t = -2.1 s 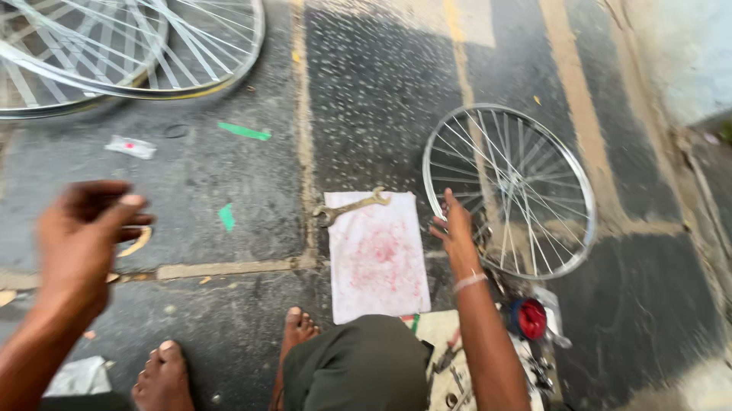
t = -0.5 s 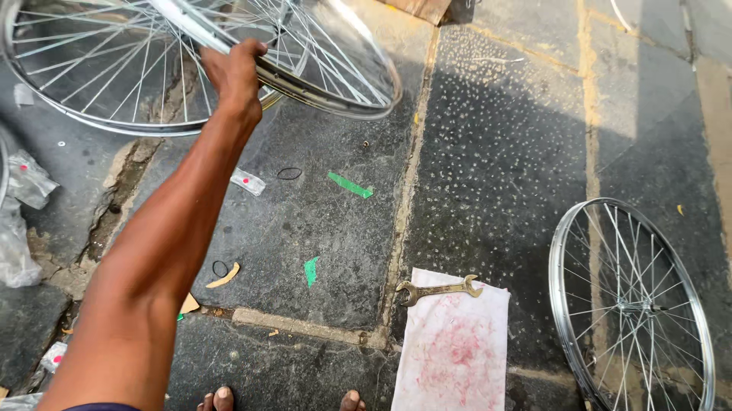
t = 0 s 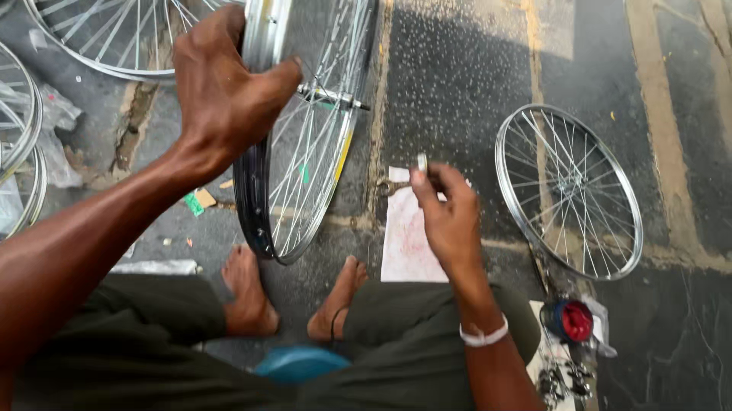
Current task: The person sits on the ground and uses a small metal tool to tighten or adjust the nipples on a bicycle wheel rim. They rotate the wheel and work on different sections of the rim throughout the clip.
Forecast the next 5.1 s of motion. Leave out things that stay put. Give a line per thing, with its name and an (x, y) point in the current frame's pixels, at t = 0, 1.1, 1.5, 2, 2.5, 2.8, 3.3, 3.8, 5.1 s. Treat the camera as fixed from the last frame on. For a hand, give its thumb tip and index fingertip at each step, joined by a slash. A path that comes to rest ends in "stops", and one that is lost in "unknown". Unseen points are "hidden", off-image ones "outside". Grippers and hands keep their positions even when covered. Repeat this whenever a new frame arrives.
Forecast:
chrome spoked bicycle wheel with yellow rim label: (315, 100) (206, 165) (292, 151) (283, 162) (257, 194) (257, 197) (272, 192) (269, 209) (330, 177)
small round metal spoke key: (422, 164) (386, 144) (240, 230) (202, 253) (193, 269) (191, 265) (196, 261) (200, 271) (189, 286)
left hand: (274, 63)/(238, 75) (154, 211)/(176, 177) (149, 259)/(180, 243) (153, 261)/(168, 234) (143, 272)/(158, 239) (146, 266)/(166, 245) (145, 272)/(167, 254) (140, 254)/(155, 258) (150, 290)/(160, 273)
right hand: (417, 175)/(415, 174) (388, 137)/(376, 137) (241, 254)/(259, 213) (219, 276)/(213, 250) (199, 290)/(198, 248) (197, 287)/(194, 250) (203, 275)/(200, 241) (206, 291)/(204, 264) (202, 295)/(203, 272)

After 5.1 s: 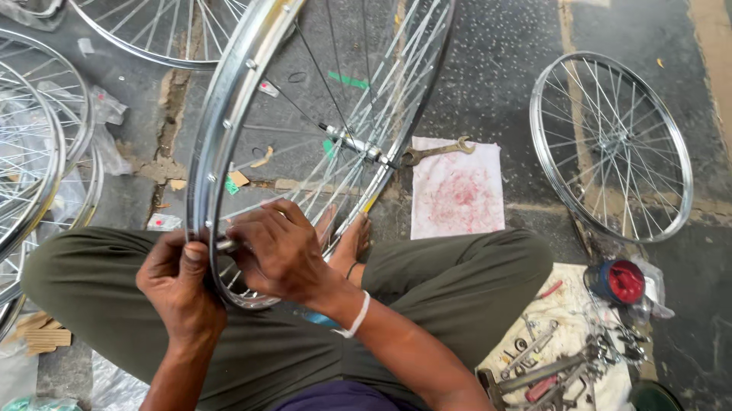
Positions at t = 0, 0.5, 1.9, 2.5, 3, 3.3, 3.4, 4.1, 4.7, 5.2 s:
chrome spoked bicycle wheel with yellow rim label: (341, 139) (350, 143) (296, 135) (301, 136) (295, 139) (292, 138) (296, 139) (336, 125) (345, 124) (342, 123)
small round metal spoke key: (226, 244) (232, 240) (142, 243) (142, 243) (138, 255) (139, 248) (141, 253) (227, 195) stops
left hand: (195, 246)/(203, 236) (200, 244)/(215, 225) (125, 251)/(146, 244) (134, 253)/(154, 251) (129, 264)/(151, 264) (130, 258)/(152, 260) (135, 250)/(157, 253) (192, 202)/(205, 202) (188, 197)/(203, 199) (194, 198)/(209, 199)
right hand: (238, 253)/(237, 232) (233, 253)/(241, 232) (348, 125)/(358, 145) (345, 127)/(346, 149) (344, 127)/(350, 149) (346, 134)/(350, 152) (347, 131)/(349, 148) (244, 221)/(235, 169) (234, 211)/(214, 171) (239, 212)/(239, 190)

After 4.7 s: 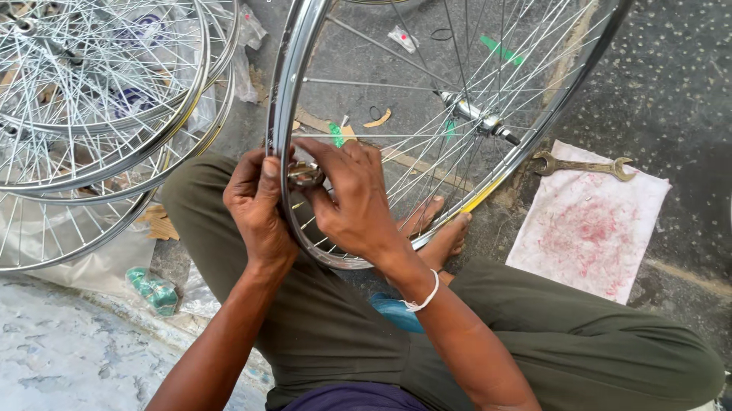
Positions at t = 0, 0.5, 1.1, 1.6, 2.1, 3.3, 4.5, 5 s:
small round metal spoke key: (303, 174) (306, 174) (322, 174) (320, 172) (319, 172) (323, 198) (329, 201) (325, 206)
left hand: (266, 164)/(282, 166) (272, 167)/(288, 168) (289, 173)/(303, 168) (286, 171)/(302, 163) (285, 172)/(303, 164) (293, 194)/(312, 192) (291, 197)/(306, 188) (287, 198)/(305, 191)
right hand: (309, 188)/(299, 140) (313, 191)/(317, 170) (314, 192)/(327, 177) (318, 190)/(331, 176) (314, 190)/(326, 175) (335, 218)/(329, 187) (327, 221)/(334, 180) (328, 229)/(327, 185)

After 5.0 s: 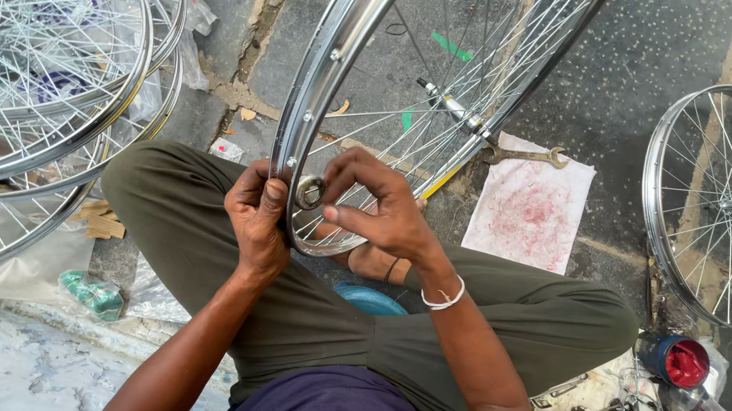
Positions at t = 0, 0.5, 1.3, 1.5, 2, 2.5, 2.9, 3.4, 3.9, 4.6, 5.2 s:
small round metal spoke key: (310, 192) (303, 193) (305, 192) (313, 182) (295, 152) (298, 159) (297, 165) (298, 164) (303, 161) (371, 134) (297, 182)
left hand: (272, 184)/(286, 178) (272, 186)/(284, 179) (274, 186)/(280, 176) (259, 165)/(273, 173) (256, 153)/(268, 152) (255, 153)/(266, 147) (260, 158)/(269, 151) (262, 160)/(271, 151) (266, 161)/(275, 159) (279, 138)/(300, 158) (266, 170)/(280, 164)
right hand: (313, 215)/(312, 171) (306, 213)/(304, 175) (309, 211)/(308, 164) (315, 202)/(321, 177) (316, 189)/(308, 146) (304, 177)/(309, 132) (300, 180)/(302, 120) (304, 176)/(303, 127) (298, 184)/(306, 132) (348, 159)/(366, 135) (305, 198)/(302, 164)

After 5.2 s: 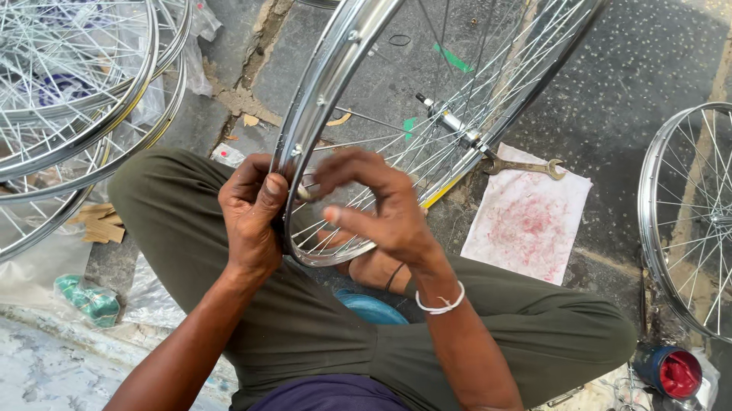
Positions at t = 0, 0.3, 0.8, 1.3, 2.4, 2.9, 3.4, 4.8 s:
chrome spoked bicycle wheel with yellow rim label: (446, 121) (444, 123) (446, 125) (446, 122) (444, 132) (443, 129) (449, 133) (455, 136)
left hand: (276, 177)/(289, 171) (275, 177)/(290, 170) (278, 177)/(292, 168) (279, 176)/(293, 168) (265, 183)/(276, 197) (263, 183)/(279, 186) (280, 182)/(304, 175) (279, 175)/(289, 168)
right hand: (313, 206)/(312, 172) (318, 200)/(324, 159) (310, 207)/(313, 165) (316, 198)/(321, 159) (306, 210)/(302, 170) (313, 200)/(311, 174) (312, 195)/(327, 182) (315, 201)/(328, 172)

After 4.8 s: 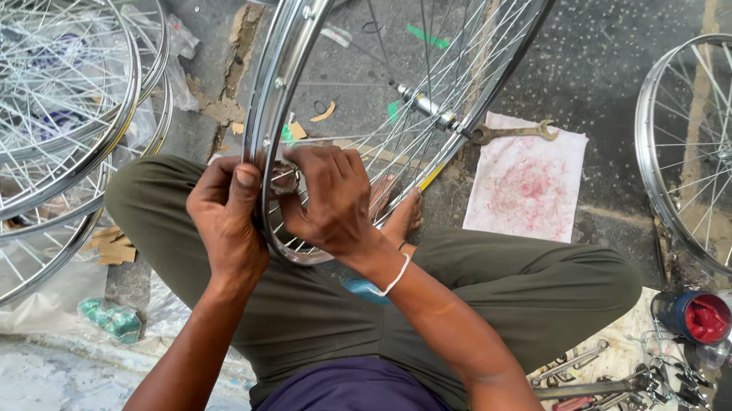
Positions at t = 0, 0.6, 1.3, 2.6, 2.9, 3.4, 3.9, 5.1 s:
chrome spoked bicycle wheel with yellow rim label: (414, 107) (409, 107) (410, 107) (399, 108) (400, 113) (397, 110) (400, 106) (416, 112)
small round metal spoke key: (284, 178) (283, 177) (279, 176) (265, 195) (276, 196) (270, 195) (263, 187) (281, 153)
left hand: (244, 169)/(256, 162) (248, 181)/(259, 164) (246, 175)/(257, 169) (231, 184)/(248, 183) (233, 185)/(250, 181) (234, 188)/(252, 184) (237, 187)/(252, 180) (242, 151)/(252, 148)
right hand: (285, 191)/(289, 159) (287, 192)/(292, 177) (278, 206)/(281, 161) (266, 219)/(263, 176) (277, 208)/(279, 161) (276, 215)/(271, 160) (273, 216)/(274, 181) (278, 165)/(282, 135)

